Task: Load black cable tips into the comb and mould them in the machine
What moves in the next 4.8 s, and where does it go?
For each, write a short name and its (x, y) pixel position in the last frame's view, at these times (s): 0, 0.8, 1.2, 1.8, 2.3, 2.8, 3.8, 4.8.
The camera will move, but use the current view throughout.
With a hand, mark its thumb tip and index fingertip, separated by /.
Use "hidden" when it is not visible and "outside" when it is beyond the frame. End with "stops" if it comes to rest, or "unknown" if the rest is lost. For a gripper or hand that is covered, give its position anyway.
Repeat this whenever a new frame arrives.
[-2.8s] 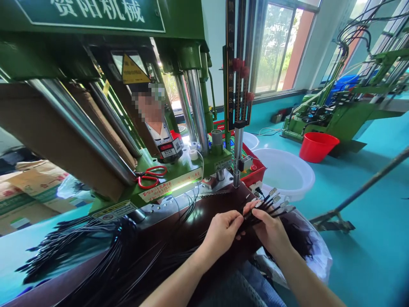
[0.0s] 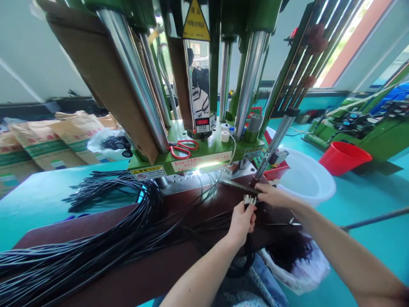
black cable bundle with metal tips: (248, 220) (256, 224) (251, 220) (252, 218) (251, 219) (247, 216) stops
metal comb bar: (242, 187) (260, 188) (257, 189) (257, 192) (256, 191) (256, 188) (253, 193) (251, 193)
left hand: (256, 202)/(254, 208) (269, 211)/(264, 218) (258, 203)/(256, 210) (263, 207)/(257, 212) (264, 207)/(257, 212) (249, 197)/(248, 200) (250, 197)/(251, 207) (247, 197)/(243, 202)
right hand: (260, 197)/(257, 197) (273, 204)/(264, 198) (271, 207)/(264, 197) (269, 205)/(263, 196) (270, 206)/(263, 197) (269, 206)/(263, 197) (266, 210)/(260, 198) (268, 207)/(260, 198)

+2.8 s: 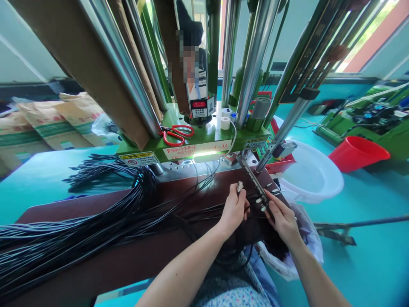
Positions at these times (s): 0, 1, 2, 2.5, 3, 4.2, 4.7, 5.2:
black cable bundle with metal tips: (243, 210) (243, 211) (240, 210) (239, 210) (236, 209) (236, 213) (233, 212) (237, 212)
metal comb bar: (255, 182) (252, 186) (249, 186) (248, 186) (251, 185) (246, 191) stops
left hand: (247, 190)/(246, 193) (248, 191)/(248, 200) (245, 190)/(240, 195) (243, 191)/(240, 196) (228, 180)/(232, 187) (231, 184)/(231, 194) (231, 185)/(227, 198) (225, 182)/(227, 189)

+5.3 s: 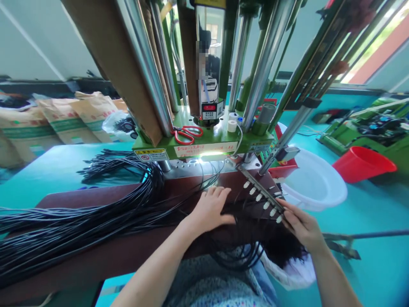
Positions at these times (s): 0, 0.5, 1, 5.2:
black cable bundle with metal tips: (251, 213) (256, 218) (261, 236) (239, 211)
metal comb bar: (262, 190) (275, 197) (274, 210) (250, 195)
black cable bundle with moulded ends: (210, 179) (210, 179) (210, 179) (214, 218)
left hand: (236, 217)/(232, 192) (228, 241)/(231, 207) (237, 255)/(243, 211) (224, 220)/(225, 234)
right hand: (284, 212)/(276, 199) (294, 215)/(286, 204) (299, 234)/(288, 221) (235, 145)/(235, 148)

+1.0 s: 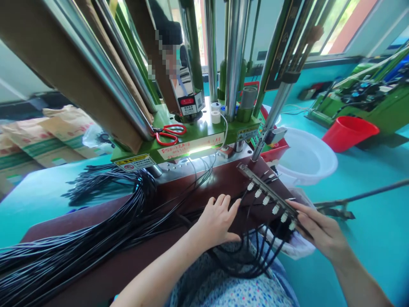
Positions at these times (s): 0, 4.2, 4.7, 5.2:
black cable bundle with metal tips: (261, 220) (237, 200) stops
metal comb bar: (270, 193) (245, 183) stops
metal comb bar: hidden (202, 144) (217, 162) (214, 165)
black cable bundle with moulded ends: (202, 178) (208, 215) outside (91, 187)
left hand: (240, 242)/(240, 200) (219, 214)/(222, 227) outside (109, 175)/(106, 192)
right hand: (295, 212)/(284, 201) (222, 135)/(223, 139) (235, 161)/(234, 159) (261, 192)/(256, 187)

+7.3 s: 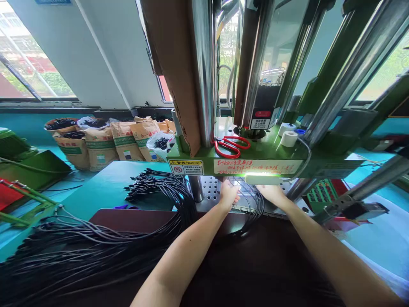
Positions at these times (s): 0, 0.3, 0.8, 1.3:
left hand: (238, 187)/(232, 183) (228, 187)/(229, 183) (239, 184)/(235, 181) (247, 181)/(242, 179)
right hand: (255, 182)/(258, 185) (258, 183)/(258, 187) (248, 176)/(247, 173) (250, 178)/(247, 177)

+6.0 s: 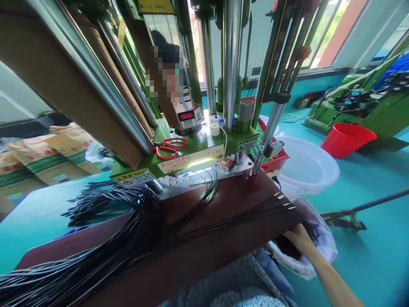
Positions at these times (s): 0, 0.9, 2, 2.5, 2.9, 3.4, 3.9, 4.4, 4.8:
metal comb bar: (225, 177) (225, 177) (225, 177) (225, 177) (225, 177) (225, 177) (224, 176) (239, 193) (250, 194)
black cable bundle with metal tips: (259, 211) (259, 211) (264, 217) (255, 230) (257, 235) (260, 232) (231, 211) (238, 217) (249, 222)
right hand: (278, 227)/(278, 215) (280, 228)/(279, 215) (267, 196)/(254, 195) (255, 193)/(238, 185) (250, 205)/(233, 194) (248, 204)/(233, 194) (236, 177)/(229, 171) (255, 206)/(247, 202) (262, 200)/(253, 196)

